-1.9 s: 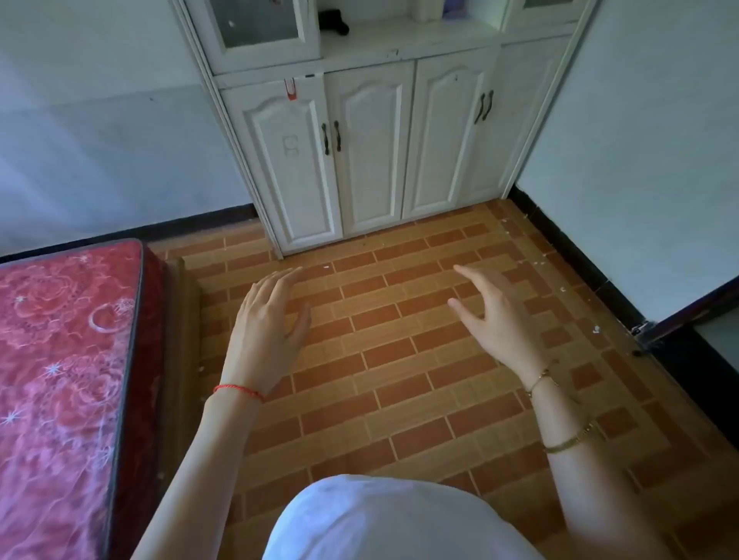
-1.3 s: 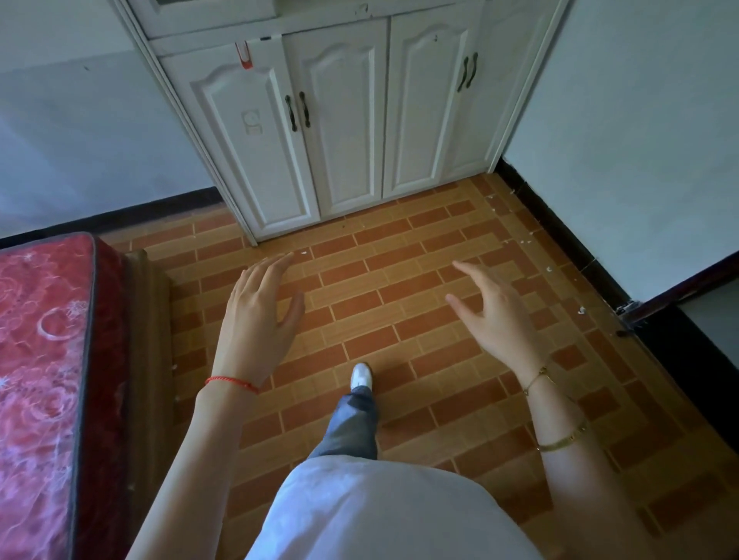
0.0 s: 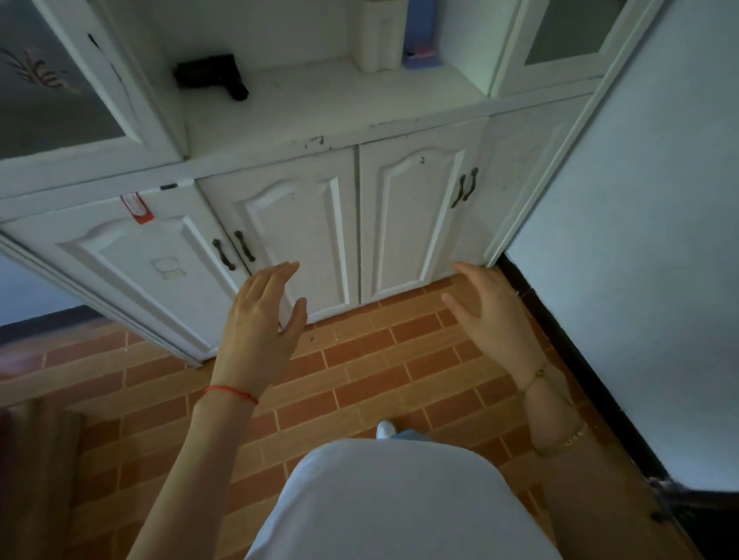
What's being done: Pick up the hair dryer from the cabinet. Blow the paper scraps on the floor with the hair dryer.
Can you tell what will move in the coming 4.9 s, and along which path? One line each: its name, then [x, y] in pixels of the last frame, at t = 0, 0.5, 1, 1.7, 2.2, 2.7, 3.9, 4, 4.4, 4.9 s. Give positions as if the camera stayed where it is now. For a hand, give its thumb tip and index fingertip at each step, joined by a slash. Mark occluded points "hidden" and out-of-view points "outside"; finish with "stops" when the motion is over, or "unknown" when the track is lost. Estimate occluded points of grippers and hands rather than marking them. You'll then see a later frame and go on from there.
black handheld hair dryer: [215, 72] [215, 72] [215, 72] [215, 72] [214, 64] [219, 57] [283, 73] [293, 75] [346, 95] [436, 125]
left hand: [301, 301]/[294, 267] [275, 198]/[262, 176] [238, 126]/[227, 104] [211, 99]/[199, 79] [207, 85]/[196, 69] [205, 67]/[192, 71] [246, 58]/[256, 74] [256, 61]/[265, 77] [313, 78]/[322, 90] [409, 104]/[416, 113]
right hand: [445, 293]/[452, 261] [381, 172]/[380, 149] [317, 110]/[317, 92] [271, 76]/[272, 64] [223, 72]/[242, 80] [228, 68]/[241, 74] [288, 78]/[284, 88] [297, 82]/[293, 91] [348, 110]/[343, 116] [434, 143]/[426, 148]

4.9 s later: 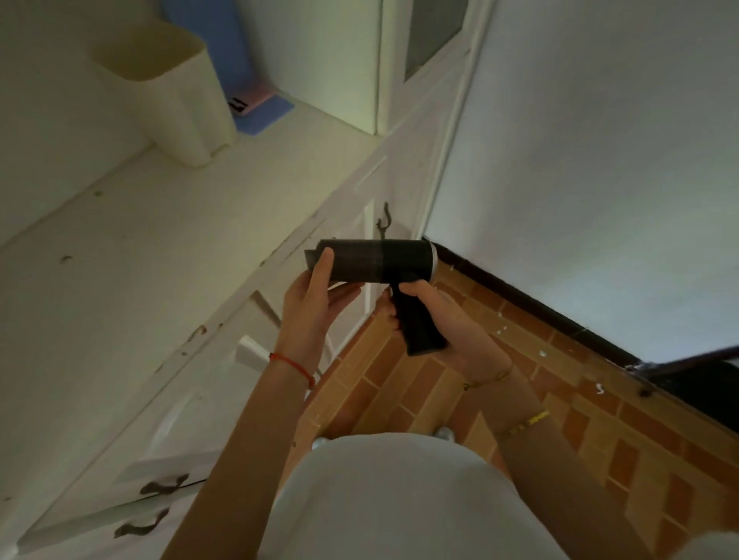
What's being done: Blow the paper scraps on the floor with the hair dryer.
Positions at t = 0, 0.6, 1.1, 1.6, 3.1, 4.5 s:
black handheld hair dryer: [383, 263] [617, 259] [612, 179] [587, 122] [534, 183] [448, 281]
left hand: [332, 254]/[345, 255] [550, 242]/[553, 252] [552, 167]/[552, 181] [537, 120]/[530, 136] [483, 206]/[477, 206] [426, 295]/[421, 285]
right hand: [394, 289]/[383, 295] [598, 288]/[581, 294] [603, 209]/[575, 223] [580, 156]/[568, 160] [524, 200]/[522, 201] [443, 287]/[447, 285]

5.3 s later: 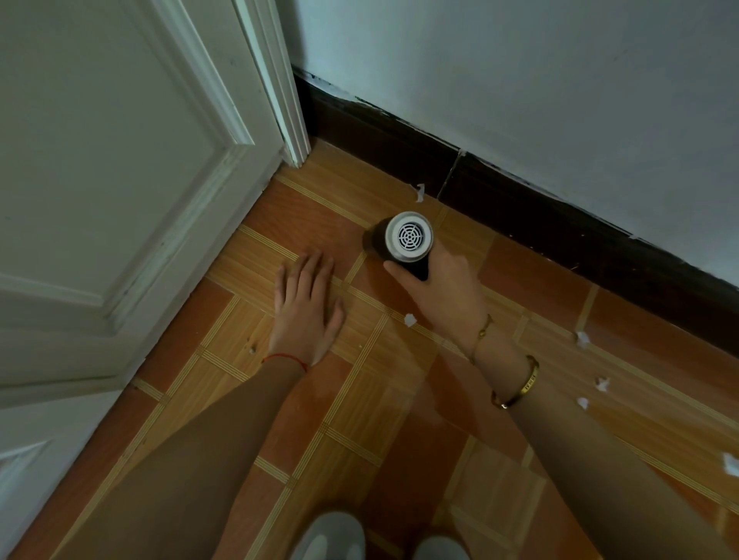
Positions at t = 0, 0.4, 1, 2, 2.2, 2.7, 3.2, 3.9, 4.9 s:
black handheld hair dryer: [402, 239] [441, 206] [437, 235] [333, 252] [277, 294] [236, 280] [266, 215] [272, 222] [319, 206]
left hand: [340, 296]/[328, 260] [340, 295]/[328, 259] [341, 296]/[327, 260] [238, 357]/[221, 328] [228, 367]/[205, 340] [228, 366]/[204, 337] [228, 366]/[204, 337] [227, 367]/[205, 338] [311, 326]/[298, 292]
right hand: [385, 259]/[413, 231] [424, 220]/[457, 205] [420, 253]/[447, 230] [316, 277]/[347, 245] [268, 322]/[285, 278] [223, 309]/[248, 273] [245, 238]/[281, 208] [257, 248]/[288, 217] [303, 229]/[331, 200]

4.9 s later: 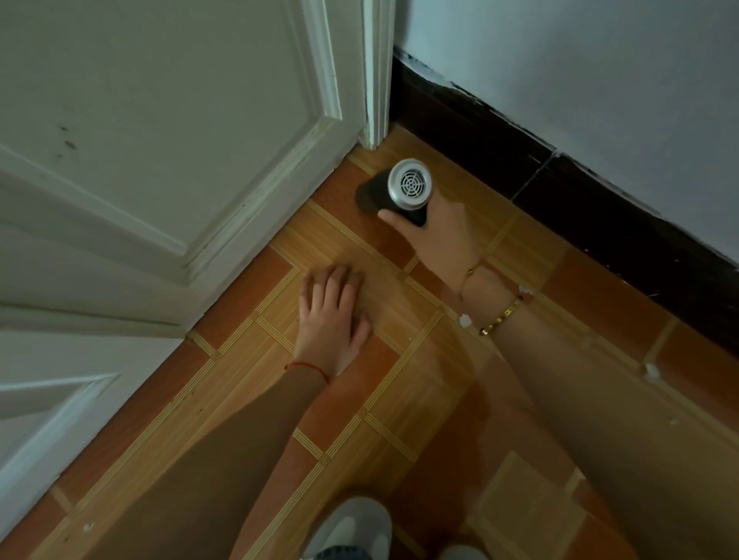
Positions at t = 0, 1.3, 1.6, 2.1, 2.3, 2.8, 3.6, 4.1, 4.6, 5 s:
black handheld hair dryer: [396, 192] [459, 222] [509, 247] [547, 281] [534, 305] [507, 335] [572, 317] [540, 303] [542, 260] [574, 239]
left hand: [364, 311]/[355, 275] [368, 309]/[357, 277] [367, 309]/[356, 279] [403, 341]/[397, 303] [406, 337]/[398, 300] [405, 339]/[400, 301] [429, 319]/[429, 285] [448, 317]/[449, 281] stops
right hand: [378, 212]/[407, 187] [440, 242]/[471, 213] [487, 266]/[520, 241] [525, 297]/[566, 271] [514, 324]/[544, 292] [488, 359]/[506, 332] [547, 331]/[592, 305] [518, 318]/[555, 287] [520, 273]/[560, 247] [546, 246]/[593, 231]

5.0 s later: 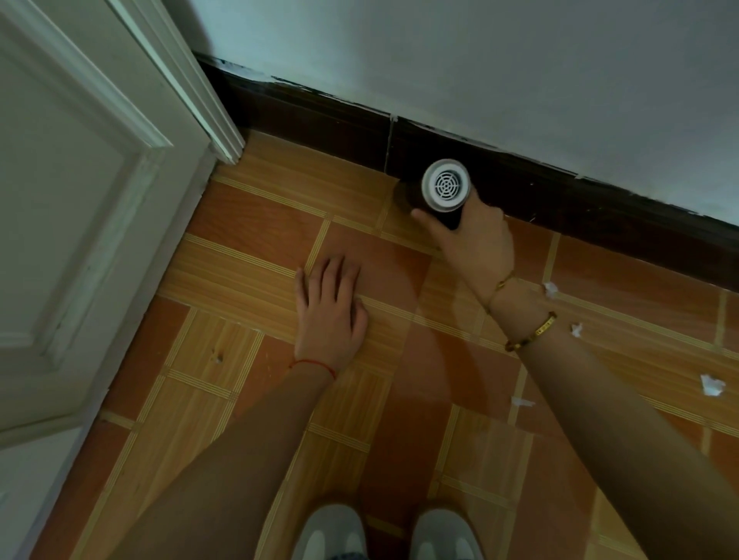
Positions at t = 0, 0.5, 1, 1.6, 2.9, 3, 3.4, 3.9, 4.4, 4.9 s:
black handheld hair dryer: [436, 191] [414, 189] [465, 214] [352, 154] [321, 152] [301, 155] [238, 168] [332, 165] [409, 207] [476, 236]
right hand: [411, 206]/[454, 177] [394, 209]/[430, 172] [441, 232]/[480, 201] [332, 176]/[363, 140] [303, 174]/[334, 140] [286, 180]/[311, 145] [231, 197]/[247, 159] [318, 188]/[344, 148] [393, 227]/[424, 185] [457, 252]/[489, 222]

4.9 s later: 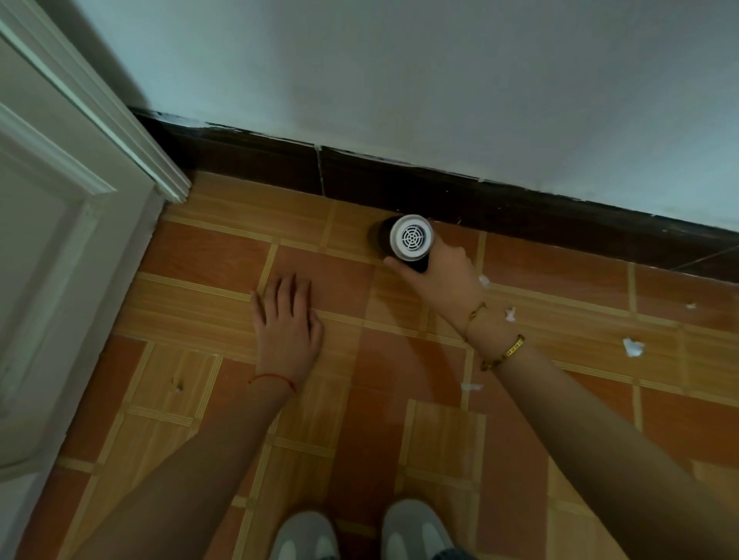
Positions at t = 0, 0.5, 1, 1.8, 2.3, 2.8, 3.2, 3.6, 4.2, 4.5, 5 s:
black handheld hair dryer: [404, 239] [454, 238] [458, 249] [530, 259] [509, 285] [505, 299] [535, 282] [505, 255] [530, 246] [552, 281] [569, 310]
left hand: [311, 311]/[301, 283] [372, 306]/[369, 277] [395, 308]/[395, 275] [398, 309]/[394, 279] [399, 309]/[394, 281] [410, 314]/[404, 284] [408, 314]/[405, 284] [409, 314]/[406, 282] [409, 314]/[406, 284] [411, 316]/[405, 284] [420, 325]/[419, 294]
right hand: [387, 255]/[416, 227] [434, 253]/[468, 227] [439, 266]/[468, 235] [509, 273]/[540, 249] [493, 301]/[517, 274] [490, 318]/[506, 298] [515, 294]/[541, 271] [485, 270]/[517, 245] [507, 260]/[538, 241] [530, 298]/[554, 272] [549, 326]/[568, 309]

